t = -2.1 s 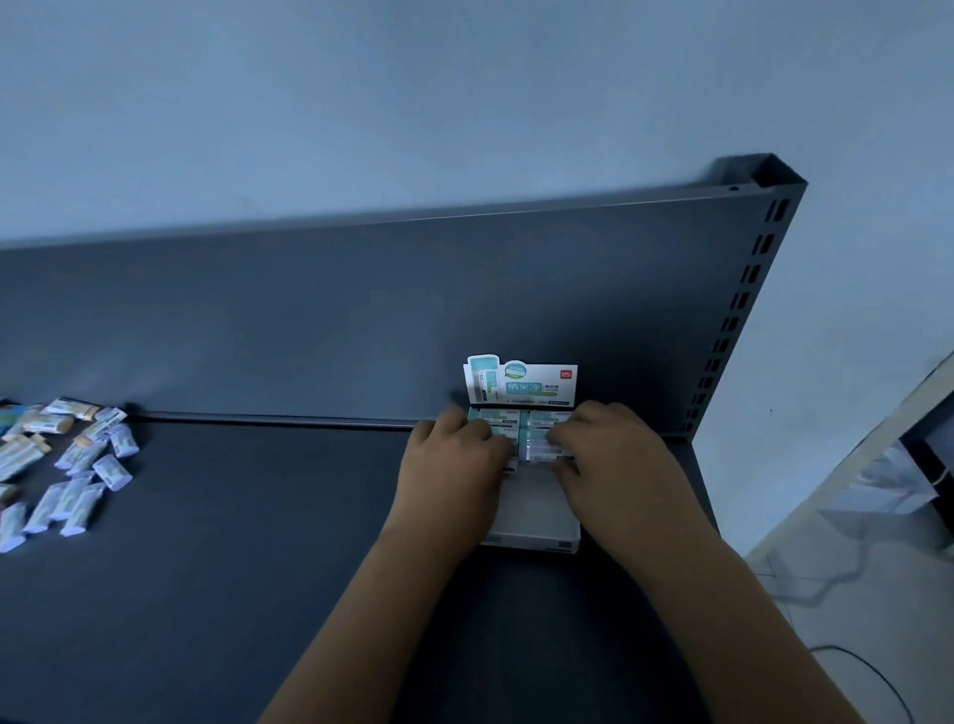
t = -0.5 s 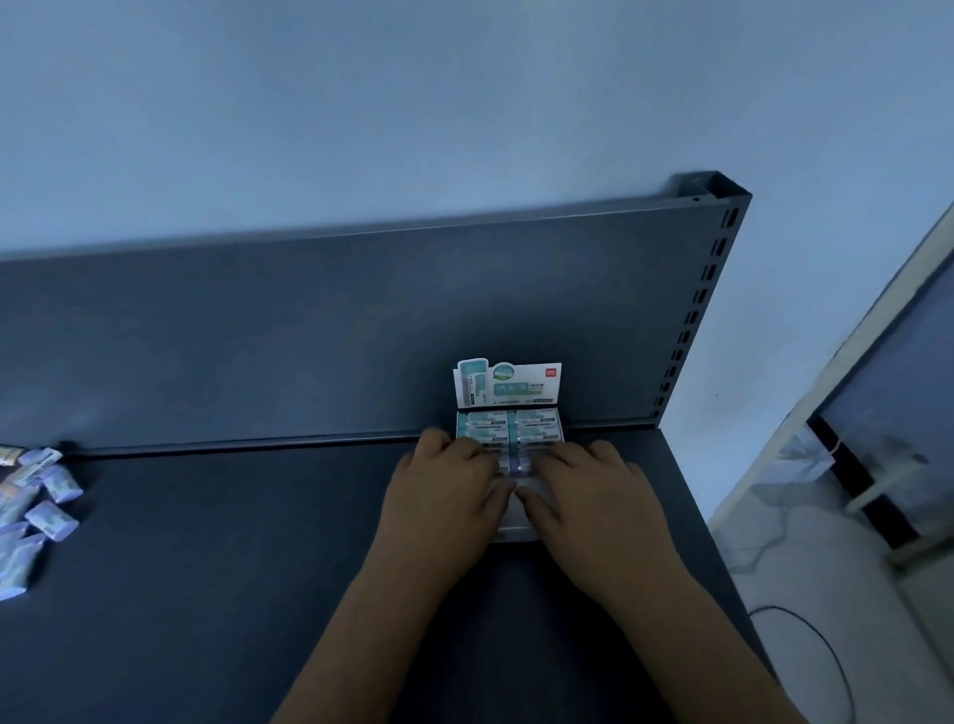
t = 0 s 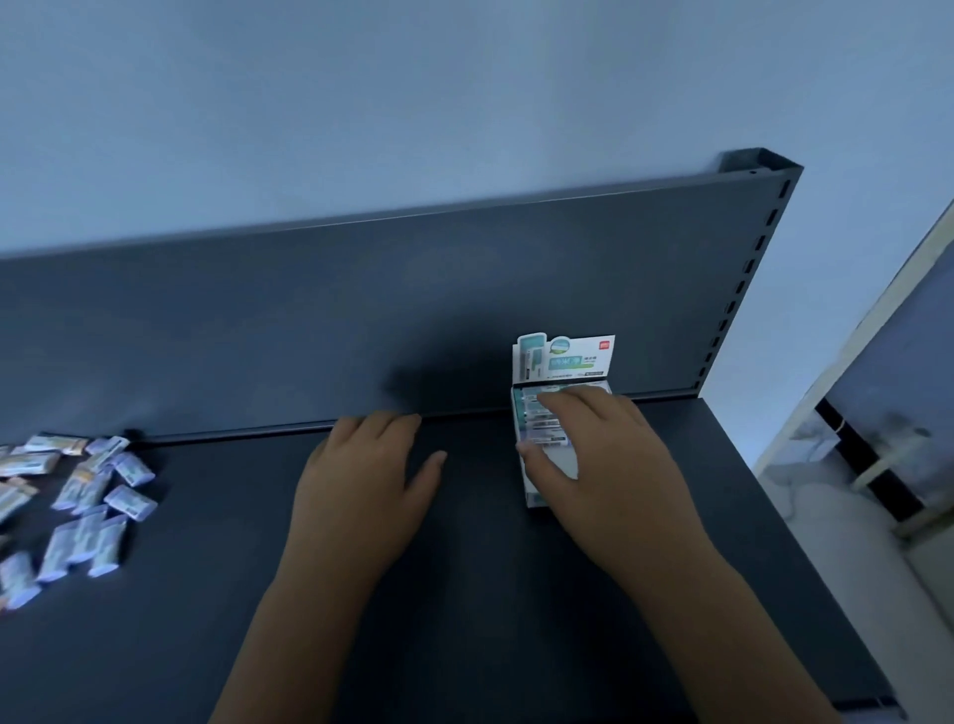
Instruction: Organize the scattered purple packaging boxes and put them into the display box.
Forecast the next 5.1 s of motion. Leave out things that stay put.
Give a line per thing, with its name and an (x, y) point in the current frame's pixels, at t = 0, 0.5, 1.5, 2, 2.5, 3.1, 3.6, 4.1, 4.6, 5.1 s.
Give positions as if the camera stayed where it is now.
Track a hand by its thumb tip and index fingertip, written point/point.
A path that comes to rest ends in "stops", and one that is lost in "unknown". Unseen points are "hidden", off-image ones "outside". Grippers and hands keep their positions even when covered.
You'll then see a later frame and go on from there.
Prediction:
small purple box: (58, 551) (58, 551) (58, 551) (58, 551) (48, 580) (15, 571) (25, 555) (169, 549) (322, 557) (422, 514)
small purple box: (109, 545) (109, 545) (109, 545) hidden hidden (76, 537) (84, 546) (251, 549) (390, 556) (471, 498)
left hand: (435, 455)/(411, 430) (375, 462)/(352, 435) outside outside outside/(14, 558) outside outside (113, 568)/(115, 561) (295, 577)/(310, 558) (409, 530)/(418, 514)
right hand: (531, 441)/(546, 407) (435, 464)/(457, 405) outside/(8, 520) outside/(24, 575) (38, 556)/(52, 564) (33, 555)/(33, 554) (39, 572)/(35, 548) (230, 584)/(223, 555) (398, 588)/(386, 555) (480, 526)/(472, 495)

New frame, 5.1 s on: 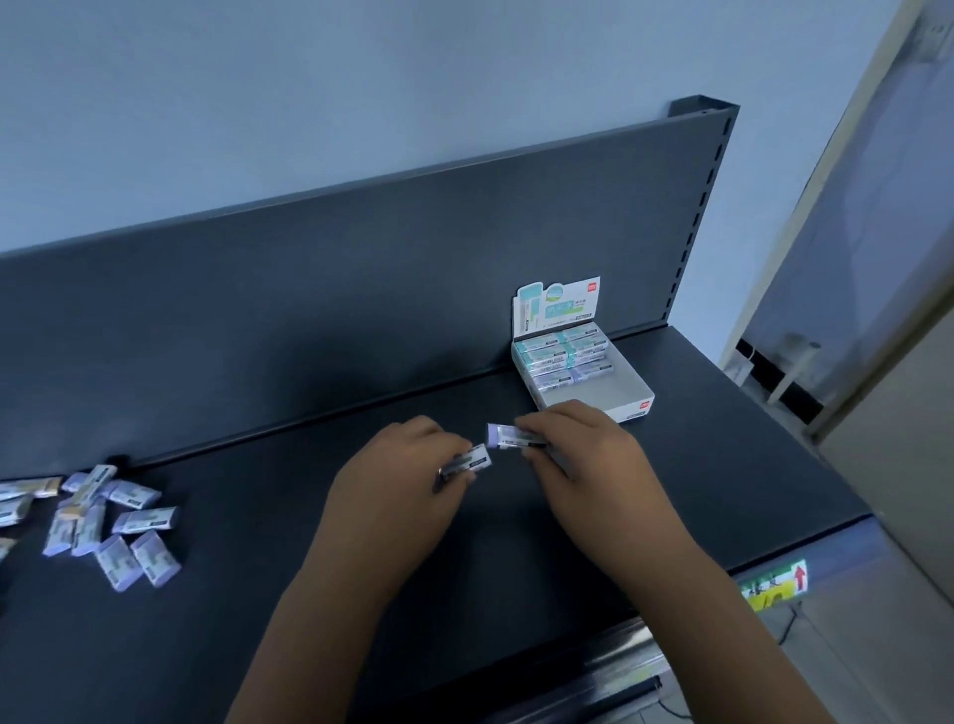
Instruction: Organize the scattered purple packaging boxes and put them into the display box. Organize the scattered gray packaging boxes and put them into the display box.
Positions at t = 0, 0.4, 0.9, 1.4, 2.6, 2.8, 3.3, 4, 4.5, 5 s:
small purple box: (468, 461) (554, 398) (542, 405) (539, 400) hidden hidden hidden hidden hidden hidden
small purple box: (513, 436) (625, 370) (612, 361) (599, 372) hidden hidden hidden hidden hidden hidden
left hand: (469, 470)/(473, 455) (593, 389)/(590, 375) (557, 403)/(557, 390) (541, 406)/(549, 403) (426, 468)/(381, 466) (316, 527)/(284, 515) outside/(10, 638) outside outside/(22, 552) (9, 542)/(40, 538)
right hand: (534, 452)/(521, 427) (642, 383)/(628, 359) (637, 360)/(621, 354) (626, 370)/(610, 371) (507, 438)/(509, 388) (379, 514)/(397, 444) (66, 669)/(127, 560) outside (87, 567)/(110, 579) (99, 577)/(112, 582)

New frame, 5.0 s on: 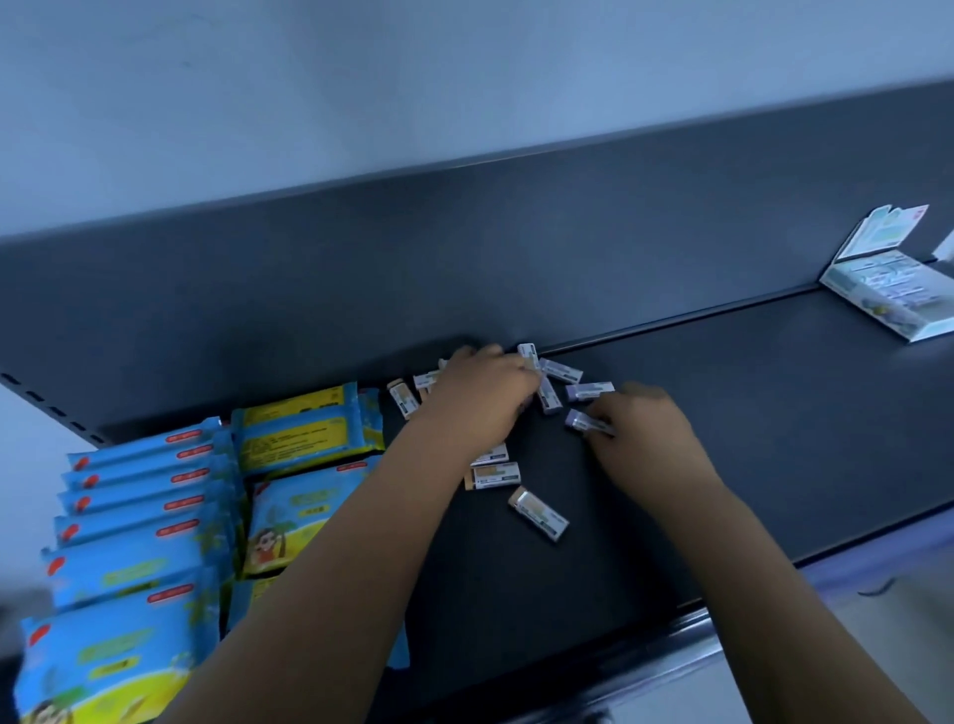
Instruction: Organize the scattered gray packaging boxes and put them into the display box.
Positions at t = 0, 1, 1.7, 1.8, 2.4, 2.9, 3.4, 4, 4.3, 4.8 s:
small purple box: hidden (781, 369) (891, 311) (907, 304) (936, 286) (908, 297) (928, 293) (927, 295) (935, 294) outside
small purple box: (587, 424) (852, 363) (938, 299) (951, 291) outside outside (947, 283) (927, 294) (940, 292) outside
left hand: (517, 397)/(535, 396) (788, 387)/(796, 353) (895, 322)/(908, 306) (912, 314)/(921, 295) (941, 295)/(942, 278) (888, 327)/(912, 311) (951, 293)/(909, 307) outside/(909, 318) outside/(907, 308) outside/(907, 300)
right hand: (592, 427)/(601, 432) (877, 374)/(866, 353) outside/(950, 295) outside outside outside outside (947, 289)/(933, 285) outside/(932, 285) outside

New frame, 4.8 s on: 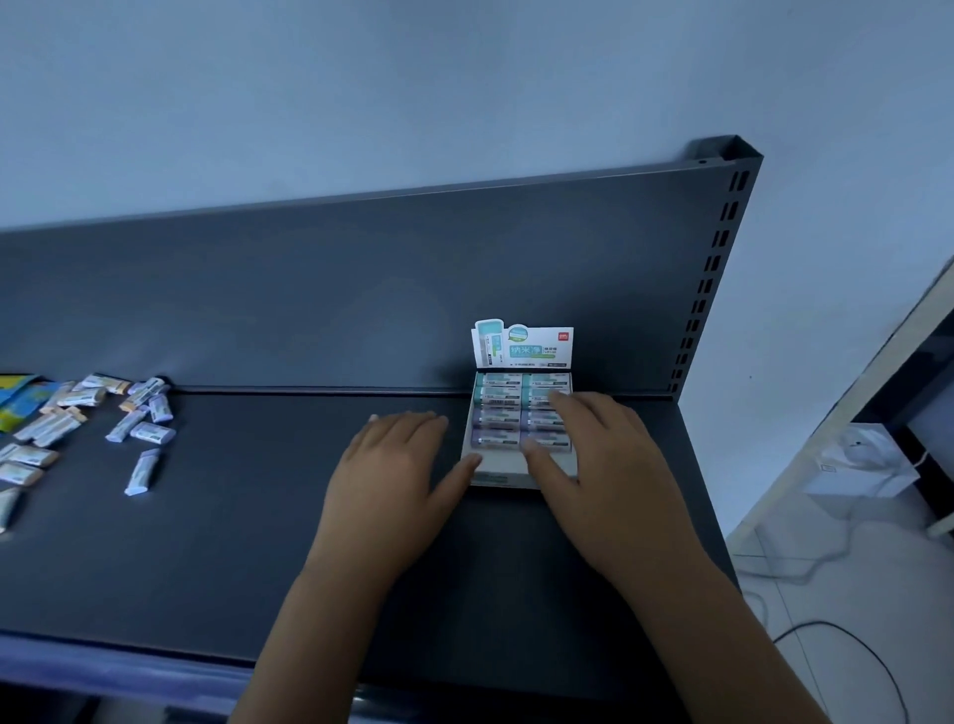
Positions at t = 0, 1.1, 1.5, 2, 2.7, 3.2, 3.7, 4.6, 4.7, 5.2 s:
small purple box: (127, 424) (127, 424) (127, 424) (110, 429) (86, 437) (61, 434) (180, 462) (344, 471) (393, 467) (502, 450)
small purple box: (143, 472) (143, 472) (141, 457) (159, 474) (122, 466) (140, 453) (262, 474) (433, 470) (477, 467) (617, 476)
small orange and white box: (142, 394) (142, 394) (142, 394) (134, 390) (117, 402) stops
left hand: (469, 460)/(440, 434) (75, 465)/(101, 441) (37, 442)/(56, 420) (58, 438)/(100, 434) (55, 435)/(54, 439) (29, 439)/(52, 423) (158, 478)/(179, 456) (335, 482)/(352, 463) (382, 477)/(399, 456) (496, 454)/(508, 438)
right hand: (534, 441)/(554, 397) (70, 474)/(134, 417) (70, 449)/(112, 431) (108, 467)/(107, 488) (65, 473)/(65, 463) (91, 461)/(80, 442) (222, 492)/(211, 478) (408, 492)/(403, 476) (456, 492)/(454, 475) (612, 492)/(609, 472)

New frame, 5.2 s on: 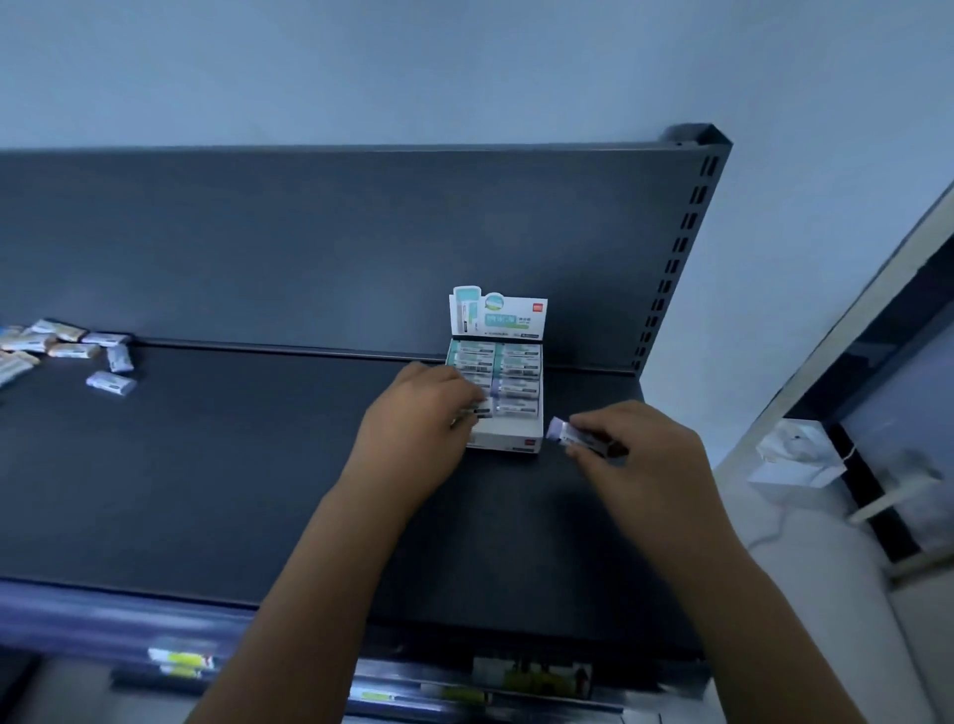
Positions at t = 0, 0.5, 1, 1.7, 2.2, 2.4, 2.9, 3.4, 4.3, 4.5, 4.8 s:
small purple box: (473, 409) (480, 399) (484, 395) (478, 394) (432, 391) (413, 390) hidden hidden hidden hidden hidden
small purple box: (578, 437) (581, 426) (523, 397) (509, 398) (513, 402) (513, 402) hidden hidden hidden hidden hidden
small purple box: (104, 339) (104, 339) (104, 339) (104, 339) (104, 339) (104, 339) (104, 339) (104, 339) (100, 353) stops
small purple box: (110, 384) (110, 384) (110, 384) (110, 384) (110, 384) (110, 384) (110, 384) (110, 384) (89, 400) (86, 404) (83, 405)
small orange and white box: (73, 349) (73, 349) (73, 349) (73, 349) (73, 349) (73, 349) (73, 349) (73, 349) (83, 366) (74, 376) (61, 400)
left hand: (466, 413)/(479, 399) (458, 398)/(473, 397) (494, 403)/(472, 405) (519, 438)/(479, 396) (336, 435)/(302, 415) (261, 428)/(243, 410) (114, 429)/(126, 412) (9, 364)/(22, 352) (58, 341)/(85, 345) (55, 352)/(70, 345) (57, 354)/(78, 344)
right hand: (573, 449)/(571, 430) (577, 435)/(574, 419) (533, 405)/(536, 399) (513, 394)/(518, 386) (339, 426)/(381, 392) (257, 416)/(310, 386) (113, 405)/(168, 378) (59, 384)/(76, 370) (76, 404)/(79, 385) (71, 409)/(71, 408) (66, 405)/(76, 405)

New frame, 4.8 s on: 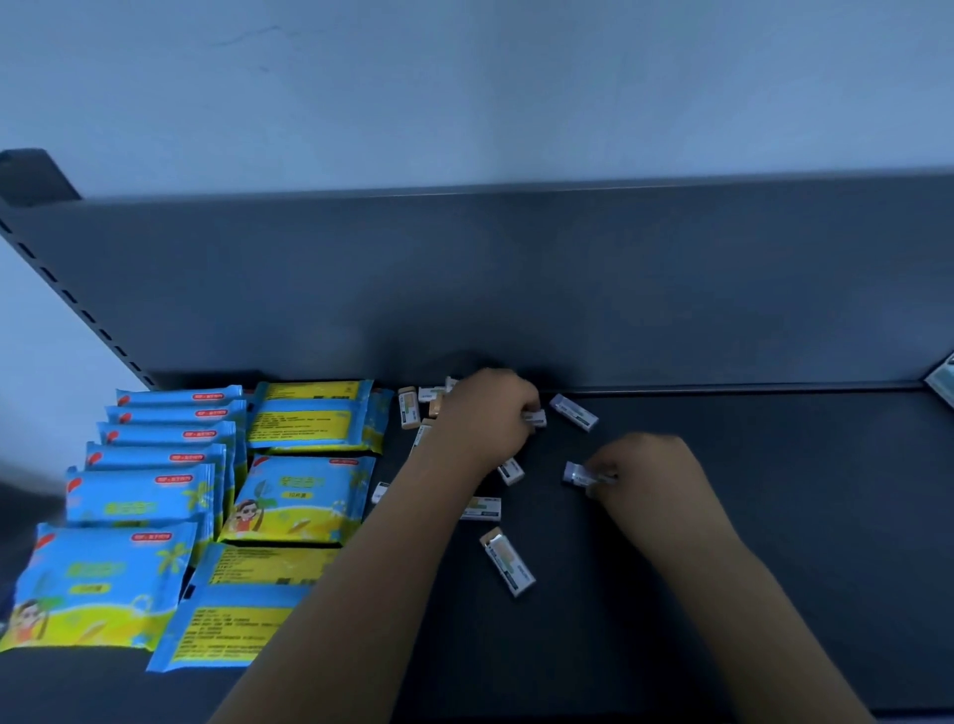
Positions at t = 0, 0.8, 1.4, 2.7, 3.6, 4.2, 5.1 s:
small purple box: (534, 417) (566, 467) (780, 485) outside outside outside hidden
small purple box: (586, 476) (644, 481) (904, 498) outside outside outside hidden
left hand: (529, 418)/(538, 403) (564, 478)/(578, 451) (796, 501)/(815, 484) outside outside outside outside
right hand: (597, 480)/(597, 478) (653, 503)/(643, 491) (927, 525)/(921, 509) outside outside outside outside

